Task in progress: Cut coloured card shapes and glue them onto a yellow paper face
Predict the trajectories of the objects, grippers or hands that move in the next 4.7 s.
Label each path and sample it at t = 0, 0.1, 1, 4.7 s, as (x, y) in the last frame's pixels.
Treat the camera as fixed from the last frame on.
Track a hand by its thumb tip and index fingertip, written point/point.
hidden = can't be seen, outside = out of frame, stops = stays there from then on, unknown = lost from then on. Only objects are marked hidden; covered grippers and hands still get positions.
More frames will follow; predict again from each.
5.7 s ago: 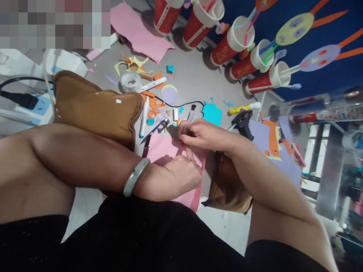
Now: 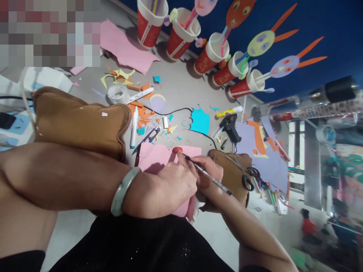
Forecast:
clear pen with black grip: (208, 175) (214, 168) (172, 130) (203, 160)
right hand: (190, 162)/(189, 161) (191, 158)/(192, 157) (172, 145)/(176, 149) (184, 152)/(184, 149)

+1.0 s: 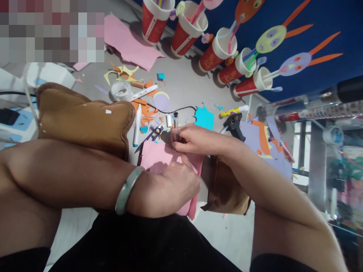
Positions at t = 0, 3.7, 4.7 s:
clear pen with black grip: (176, 128) (206, 160) (228, 134)
right hand: (175, 144)/(179, 148) (186, 152)/(187, 148) (203, 137)/(196, 140)

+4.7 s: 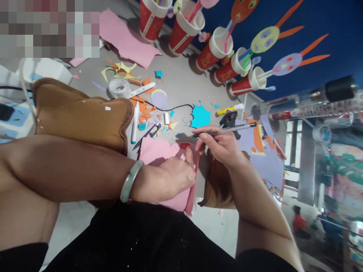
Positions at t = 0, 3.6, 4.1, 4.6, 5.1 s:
clear pen with black grip: (225, 130) (210, 171) (217, 165) (200, 155) (230, 158)
small red cap: (185, 145) (185, 146) (184, 146) (184, 148) (216, 142)
left hand: (178, 165)/(190, 162) (174, 170)/(183, 162) (180, 166)/(189, 161) (193, 173)/(194, 169) (187, 191)/(179, 192)
right hand: (200, 134)/(194, 137) (195, 159)/(193, 158) (207, 155)/(205, 147) (186, 152)/(185, 142) (215, 144)/(216, 139)

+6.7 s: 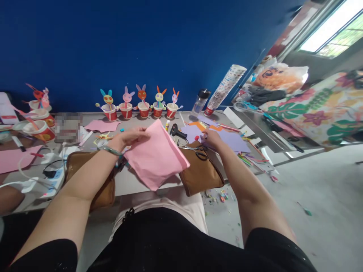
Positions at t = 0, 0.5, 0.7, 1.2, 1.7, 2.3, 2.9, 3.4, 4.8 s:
pink card sheet: (155, 156) (160, 141) (160, 137) (161, 129) (154, 129) (157, 121) (154, 126) (156, 126) (158, 125)
clear pen with black grip: (203, 136) (196, 133) stops
black-handled scissors: (196, 149) (198, 149) (198, 150) (197, 150) (208, 160) (161, 153) (159, 148) stops
right hand: (201, 136)/(201, 133) (201, 151)/(201, 149) (201, 151)/(199, 151) (200, 154)/(204, 155) (188, 170)/(188, 169) (155, 164)/(160, 164) (154, 159)/(158, 161) (156, 157)/(159, 161) (159, 157)/(162, 163)

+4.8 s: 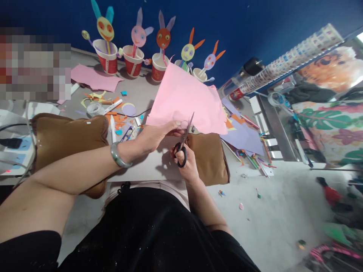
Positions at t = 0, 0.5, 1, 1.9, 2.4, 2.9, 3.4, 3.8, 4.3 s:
pink card sheet: (187, 102) (190, 102) (193, 101) (186, 110) (188, 108) (186, 110) (181, 109) (181, 111) (182, 112)
black-handled scissors: (184, 141) (186, 142) (188, 143) (189, 149) stops
left hand: (184, 122)/(184, 126) (185, 121)/(185, 126) (184, 122)/(185, 128) (186, 125)/(183, 125) (184, 124)/(182, 123) (186, 125)/(182, 124) (187, 132)/(181, 131) (183, 131)/(181, 130) (186, 127)/(182, 130)
right hand: (177, 150)/(175, 154) (179, 153)/(177, 155) (182, 154)/(180, 158) (184, 160)/(186, 165) (182, 161)/(185, 163) (186, 161)/(186, 164) (177, 158)/(184, 164) (179, 159)/(183, 161) (181, 160)/(183, 161)

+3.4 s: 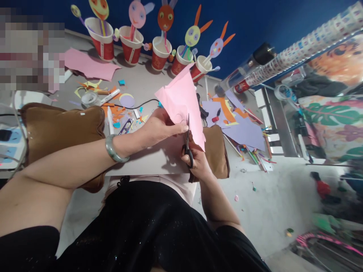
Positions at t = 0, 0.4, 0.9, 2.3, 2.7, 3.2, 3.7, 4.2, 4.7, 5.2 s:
pink card sheet: (183, 100) (184, 102) (185, 103) (196, 95) (197, 98) (195, 100) (195, 100) (196, 103) (200, 106) (200, 106)
left hand: (190, 126)/(182, 124) (185, 125)/(183, 124) (189, 119)/(184, 123) (182, 103)/(172, 108) (182, 106)/(172, 110) (181, 108)/(179, 110) (182, 110)/(182, 111) (183, 110)/(182, 112) (188, 113)/(183, 115) (187, 114)/(183, 116)
right hand: (177, 153)/(185, 159) (180, 154)/(183, 156) (182, 155)/(184, 156) (193, 162)/(185, 162) (198, 159)/(186, 162) (198, 158)/(186, 162) (199, 159)/(186, 165) (199, 161)/(186, 167) (200, 162)/(186, 169) (196, 162)/(185, 167)

